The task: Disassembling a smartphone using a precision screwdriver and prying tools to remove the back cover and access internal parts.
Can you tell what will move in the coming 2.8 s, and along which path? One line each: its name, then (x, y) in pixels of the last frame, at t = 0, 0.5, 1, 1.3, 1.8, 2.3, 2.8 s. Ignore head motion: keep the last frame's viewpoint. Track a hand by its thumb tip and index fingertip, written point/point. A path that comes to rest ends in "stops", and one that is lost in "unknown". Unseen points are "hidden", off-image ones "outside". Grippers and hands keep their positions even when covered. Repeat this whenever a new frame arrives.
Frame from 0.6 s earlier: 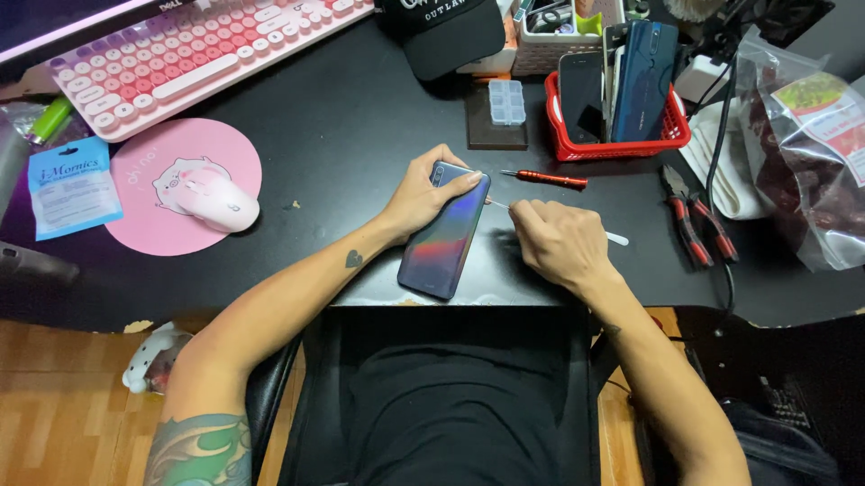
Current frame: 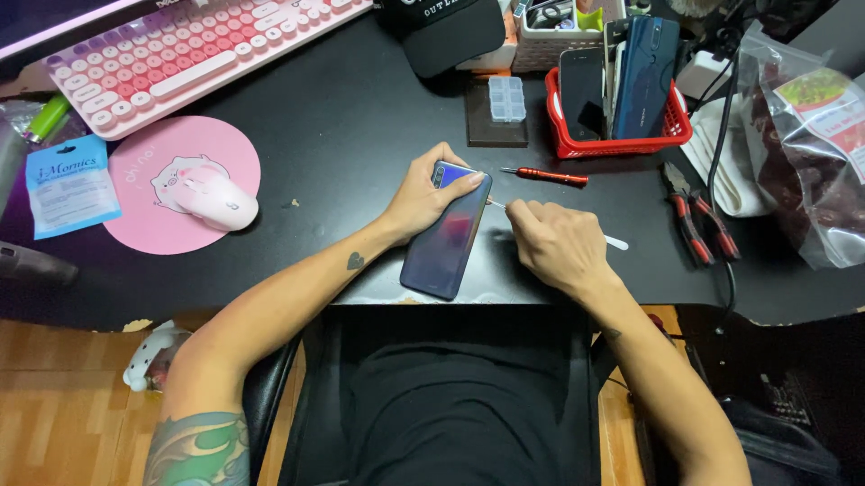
iridescent blue smartphone: (445, 232) (445, 233) (414, 229) (439, 243) (448, 252) (441, 242) (440, 223)
silver metal tweezers: (558, 224) (558, 222) (553, 200) stops
small SIM card tray: hidden hidden hidden hidden (499, 218) (504, 210) (501, 149)
left hand: (483, 181)/(469, 173) (481, 179)/(467, 171) (461, 154)/(461, 187) (487, 179)/(474, 190) (494, 199)/(495, 194) (484, 183)/(484, 180) (470, 152)/(467, 152)
right hand: (521, 213)/(526, 228) (523, 215)/(527, 226) (523, 197)/(517, 193) (504, 212)/(498, 214) (502, 217)/(498, 220) (526, 212)/(522, 216) (514, 155)/(514, 156)

